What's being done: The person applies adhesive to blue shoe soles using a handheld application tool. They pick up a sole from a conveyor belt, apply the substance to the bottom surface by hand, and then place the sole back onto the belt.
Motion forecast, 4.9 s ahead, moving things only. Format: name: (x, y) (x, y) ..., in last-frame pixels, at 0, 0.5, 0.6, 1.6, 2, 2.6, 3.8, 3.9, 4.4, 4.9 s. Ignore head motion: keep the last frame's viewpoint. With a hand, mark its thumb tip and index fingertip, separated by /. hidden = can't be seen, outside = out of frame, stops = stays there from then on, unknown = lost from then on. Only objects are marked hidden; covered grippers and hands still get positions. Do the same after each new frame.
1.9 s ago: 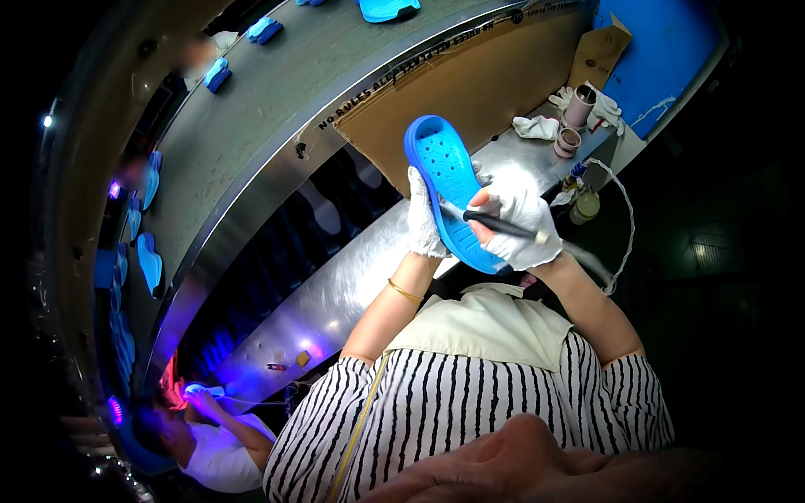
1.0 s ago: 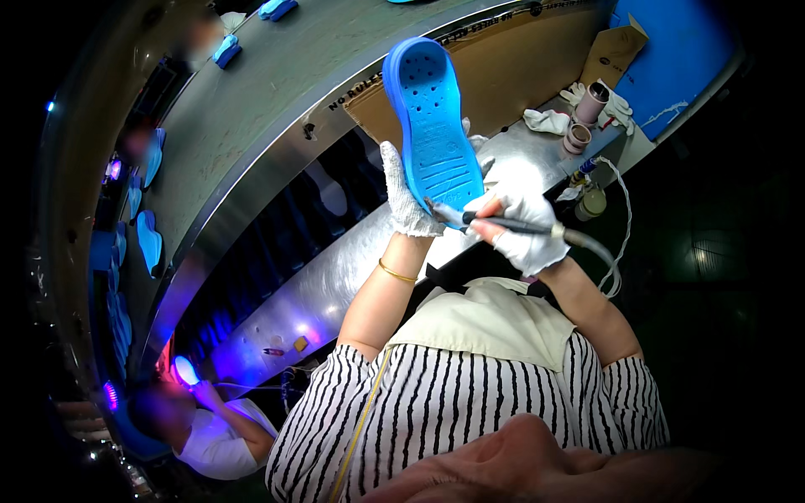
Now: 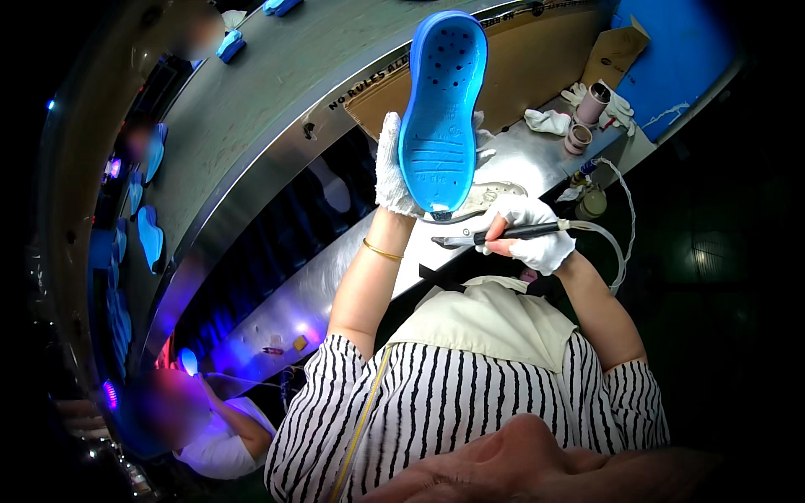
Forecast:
black adhesive brush with hose: (513, 231) (506, 205) (502, 206) (546, 174) (516, 209) (529, 149) (535, 158) (533, 166) (511, 181) (504, 186)
blue shoe sole: (443, 116) (480, 136) (484, 143) (482, 148) (465, 136) (482, 148) (381, 5) stops
blue shoe sole: (151, 235) (151, 235) (151, 235) (151, 235) (151, 235) (151, 235) (151, 235) (151, 235) (158, 229) (179, 192)
left hand: (386, 114)/(460, 105) (439, 108)/(473, 125) (448, 112)/(473, 130) (446, 122)/(480, 140) (420, 136)/(479, 131) (427, 144)/(479, 137) (334, 12)/(350, 11) (331, 20)/(338, 16) (184, 203)/(172, 192) (202, 218)/(182, 208)
right hand: (491, 244)/(494, 240) (486, 223)/(485, 216) (486, 225)/(484, 217) (527, 190)/(528, 182) (487, 213)/(484, 207) (501, 144)/(503, 144) (521, 159)/(526, 154) (517, 169)/(520, 163) (498, 184)/(504, 169) (483, 192)/(487, 179)

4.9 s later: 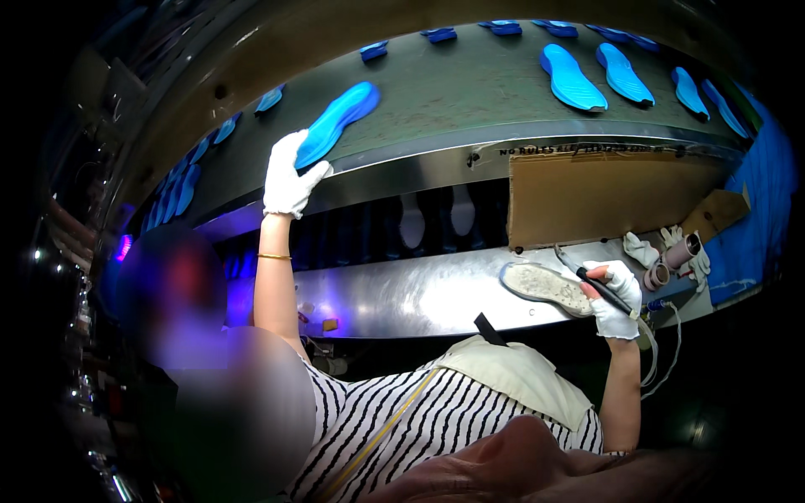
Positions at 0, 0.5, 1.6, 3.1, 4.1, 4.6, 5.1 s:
black adhesive brush with hose: (601, 289) (596, 288) (595, 263) (561, 329) (571, 319) (567, 317) (611, 307)
blue shoe sole: (337, 123) (328, 137) (516, 288) (532, 247) (570, 253) (559, 265) (582, 251)
left hand: (321, 161)/(308, 139) (337, 176)/(333, 159) (500, 225)/(552, 234) (470, 225)/(555, 228) (549, 218)/(579, 233) (571, 219)/(567, 233) (507, 175)/(550, 191)
right hand: (582, 285)/(592, 277) (579, 287)/(588, 280) (575, 254)/(586, 252) (541, 327)/(550, 322) (554, 328)/(555, 323) (553, 324)/(551, 320) (589, 311)/(595, 309)

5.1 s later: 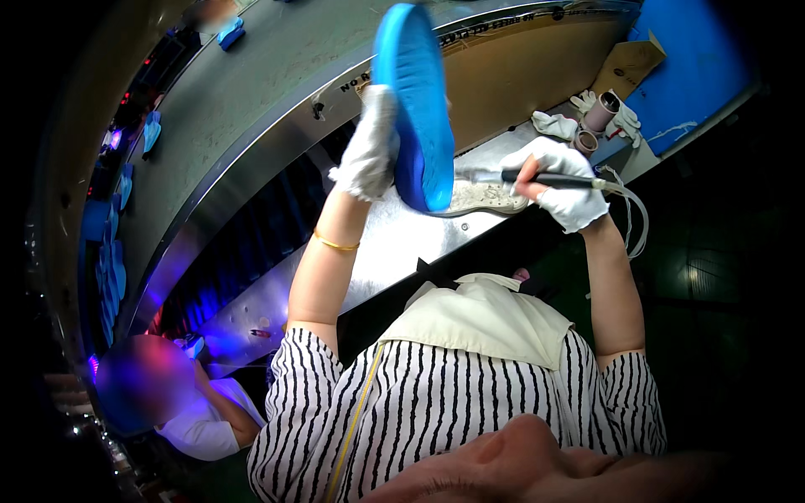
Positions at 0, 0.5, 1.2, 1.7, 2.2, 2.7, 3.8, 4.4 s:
black adhesive brush with hose: (541, 179) (536, 152) (500, 206) (538, 184) (504, 227) (514, 215) (514, 201) (510, 226)
blue shoe sole: (418, 109) (461, 191) (454, 173) (464, 152) (446, 122) (449, 120) (496, 164) (470, 125)
left hand: (357, 92)/(421, 89) (427, 159)/(476, 158) (405, 142)/(461, 133) (396, 155)/(469, 139) (388, 140)/(457, 112) (389, 126)/(462, 108) (472, 129)/(486, 148) (421, 118)/(484, 122)
right hand: (517, 192)/(522, 187) (507, 149)/(519, 143) (483, 209)/(485, 195) (511, 185)/(517, 178) (482, 229)/(488, 222) (492, 226)/(494, 218) (499, 219)/(503, 214) (486, 228)/(489, 222)

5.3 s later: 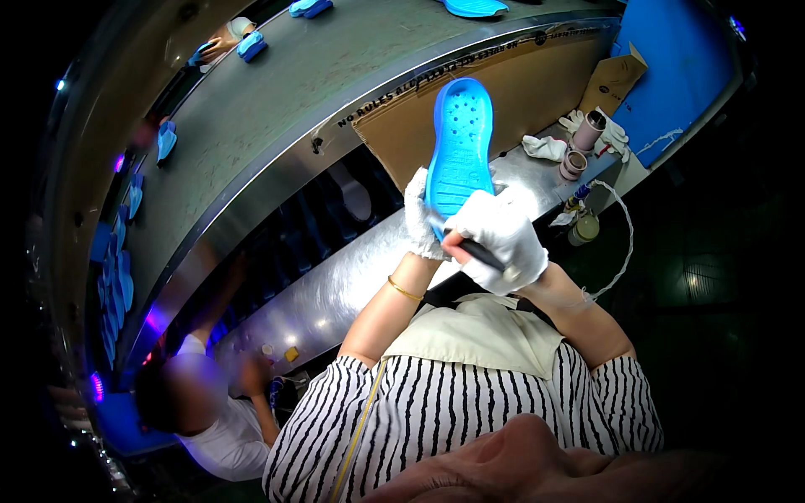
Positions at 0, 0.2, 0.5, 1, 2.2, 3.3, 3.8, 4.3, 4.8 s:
black adhesive brush with hose: (473, 249) (516, 201) (535, 169) (535, 145) (539, 212) (506, 180) (463, 172) (543, 185) (521, 185)
blue shoe sole: (460, 158) (451, 174) (473, 177) (478, 181) (397, 14) stops
blue shoe sole: (125, 279) (125, 279) (125, 279) (125, 279) (125, 279) (116, 304) (122, 292) (344, 296) (465, 243)
left hand: (418, 169)/(474, 161) (405, 174)/(456, 162) (422, 176)/(476, 171) (433, 173)/(491, 172) (269, 120)/(252, 101) (135, 313)/(129, 314) (126, 283)/(119, 279) (277, 175)/(309, 205) (394, 197)/(466, 181)
right hand: (459, 244)/(460, 239) (493, 203)/(496, 204) (504, 166)/(508, 162) (519, 146)/(524, 142) (520, 217)/(525, 203) (495, 189)/(498, 172) (453, 182)/(456, 166) (521, 187)/(526, 170) (492, 187)/(503, 176)

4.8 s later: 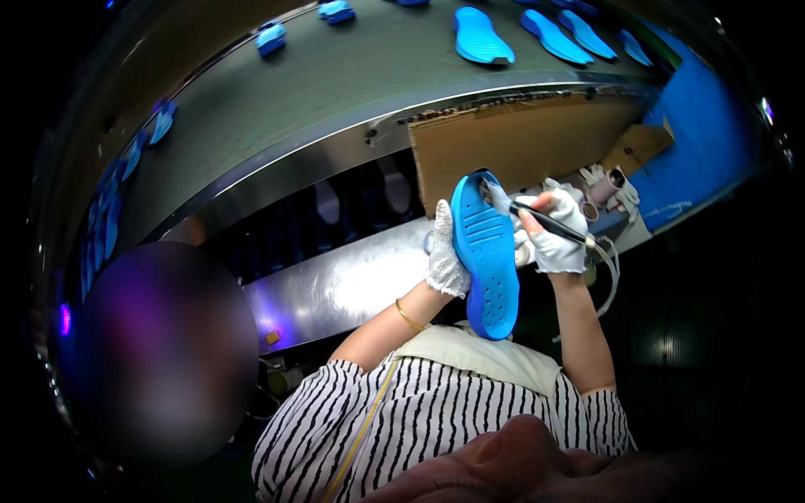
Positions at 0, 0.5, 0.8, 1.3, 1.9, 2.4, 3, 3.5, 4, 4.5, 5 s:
black adhesive brush with hose: (543, 219) (513, 251) (500, 274) (522, 272) (514, 272) (523, 276) (513, 270) (535, 268) (565, 240) (527, 255) (524, 266)
blue shoe sole: (487, 254) (486, 247) (476, 245) (471, 222) (450, 184) (495, 200) (488, 221) (482, 209) (495, 242) (502, 236) (482, 211)
left hand: (431, 200)/(496, 205) (432, 193)/(483, 198) (424, 188)/(482, 199) (418, 208)/(486, 211) (373, 190)/(462, 152) (442, 187)/(498, 184) (493, 172)/(496, 189) (463, 156)/(486, 175) (464, 212)/(501, 223) (465, 200)/(505, 206) (430, 181)/(483, 180)
right hand: (519, 215)/(530, 207) (493, 245)/(503, 236) (485, 274)/(494, 264) (501, 278)/(507, 271) (501, 273)/(505, 266) (508, 291)/(511, 281) (501, 280)/(501, 277) (523, 274)/(527, 273) (540, 233)/(552, 227) (512, 249)/(522, 237) (502, 265)/(508, 252)

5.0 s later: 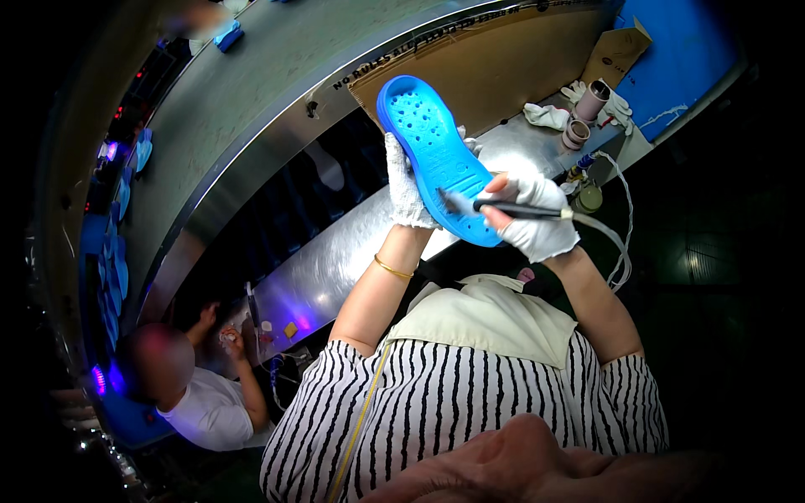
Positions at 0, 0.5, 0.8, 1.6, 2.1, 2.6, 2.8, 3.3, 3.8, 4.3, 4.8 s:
black adhesive brush with hose: (511, 209) (503, 220) (500, 225) (522, 228) (508, 213) (520, 208) (529, 201) (520, 219) (503, 205) (572, 109) (546, 126)
blue shoe sole: (440, 161) (446, 131) (439, 119) (450, 110) (496, 136) (502, 173) (506, 179) (479, 129) (473, 142) (487, 146) (473, 115)
left hand: (385, 138)/(446, 121) (384, 146)/(454, 121) (379, 140)/(448, 107) (384, 112)/(465, 99) (447, 113)/(475, 127) (488, 143)/(495, 160) (496, 150)/(504, 170) (432, 123)/(486, 121) (430, 140)/(480, 134) (442, 135)/(501, 139) (434, 107)/(473, 101)
right hand: (486, 212)/(489, 196) (481, 221)/(487, 213) (479, 225)/(484, 221) (497, 243)/(501, 232) (491, 232)/(490, 223) (509, 224)/(509, 219) (521, 219)/(523, 214) (500, 223)/(504, 218) (489, 202)/(493, 197) (546, 101)/(548, 98) (535, 132)/(538, 127)

